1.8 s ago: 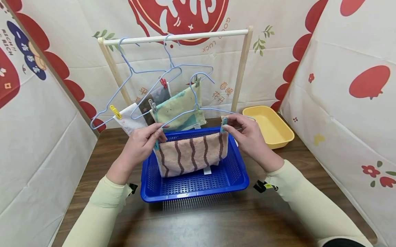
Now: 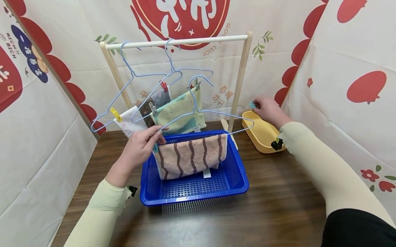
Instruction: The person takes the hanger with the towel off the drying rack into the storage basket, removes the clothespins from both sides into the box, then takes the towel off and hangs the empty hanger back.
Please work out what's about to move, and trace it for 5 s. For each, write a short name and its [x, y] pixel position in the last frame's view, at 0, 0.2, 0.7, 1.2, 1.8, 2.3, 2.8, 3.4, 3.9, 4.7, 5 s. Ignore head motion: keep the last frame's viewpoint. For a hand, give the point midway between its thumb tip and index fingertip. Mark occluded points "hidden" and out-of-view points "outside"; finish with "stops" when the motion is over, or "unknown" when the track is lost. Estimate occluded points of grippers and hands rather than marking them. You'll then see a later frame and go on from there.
light blue wire hanger: [198, 112] [199, 112] [199, 112] [200, 112] [200, 112] [199, 110] [198, 106] [198, 104] [194, 100] stops
teal clothespin: [252, 106] [254, 111] [251, 117] hidden hidden [251, 125] stops
left hand: [170, 132] [171, 132] [171, 131] [171, 131] [172, 130] [171, 129] [171, 128] [171, 126] [170, 122] stops
right hand: [259, 108] [261, 114] [260, 119] [257, 123] [258, 124] [258, 109] [254, 101] [177, 136] [164, 134] stops

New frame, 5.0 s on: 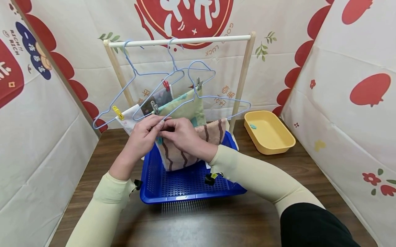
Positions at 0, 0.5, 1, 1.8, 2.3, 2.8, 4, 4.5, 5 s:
peach towel with brown stripes: [184, 156] [181, 152] [182, 151] [186, 146] [186, 145] stops
teal clothespin: [160, 139] [161, 131] [168, 132] [205, 122] [228, 110] [256, 96] [256, 119] [254, 122] [254, 124]
right hand: [163, 132] [167, 124] [175, 128] [212, 120] [237, 108] [265, 97] [265, 120] [264, 123] [263, 126]

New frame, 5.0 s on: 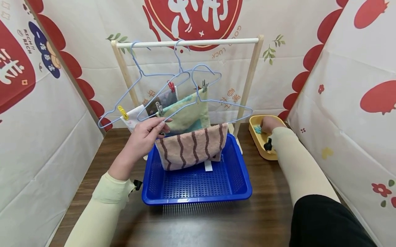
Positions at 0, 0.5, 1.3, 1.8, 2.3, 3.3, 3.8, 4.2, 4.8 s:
right hand: [269, 130] [268, 123] [255, 98] [209, 124] [198, 131] [199, 133] [198, 131] [200, 129] [202, 122]

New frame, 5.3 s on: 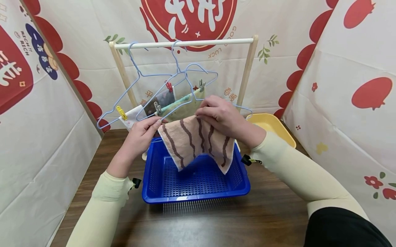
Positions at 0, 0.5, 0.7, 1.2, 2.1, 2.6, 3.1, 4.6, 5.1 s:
peach towel with brown stripes: [197, 139] [199, 136] [201, 134] [201, 128] [205, 120] [210, 123] [204, 145] [193, 174] [192, 174]
right hand: [203, 116] [205, 110] [207, 106] [210, 99] [220, 78] [223, 76] [205, 110] [212, 171] [214, 178]

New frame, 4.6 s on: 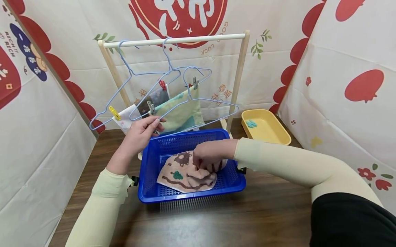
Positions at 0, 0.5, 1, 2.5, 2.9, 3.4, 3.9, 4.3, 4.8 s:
light blue wire hanger: [192, 100] [190, 100] [189, 99] [182, 94] [179, 74] [185, 55] [208, 64] [213, 70] [216, 68]
left hand: [169, 121] [168, 121] [166, 121] [159, 117] [154, 97] [163, 76] [185, 84] [193, 93] [178, 95]
right hand: [207, 169] [209, 176] [206, 167] [234, 143] stops

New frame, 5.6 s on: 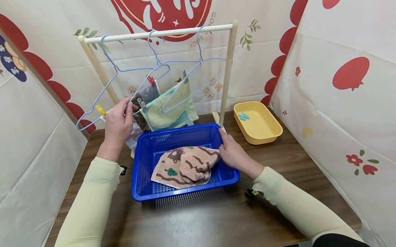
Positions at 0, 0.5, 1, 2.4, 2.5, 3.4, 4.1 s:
light blue wire hanger: [159, 64] [160, 65] [150, 60] [100, 46] [102, 48] [141, 66] [167, 82]
green and teal towel: [170, 108] [172, 107] [164, 106] [136, 120] [140, 123] [164, 139] [174, 136]
gray clothespin: [142, 104] [142, 106] [135, 103] [81, 110] [83, 113] [110, 125] [137, 128]
gray clothespin: [185, 75] [187, 78] [182, 75] [165, 71] [168, 74] [206, 99] [211, 106]
left hand: [139, 101] [138, 101] [128, 97] [62, 98] [63, 100] [101, 110] [130, 118]

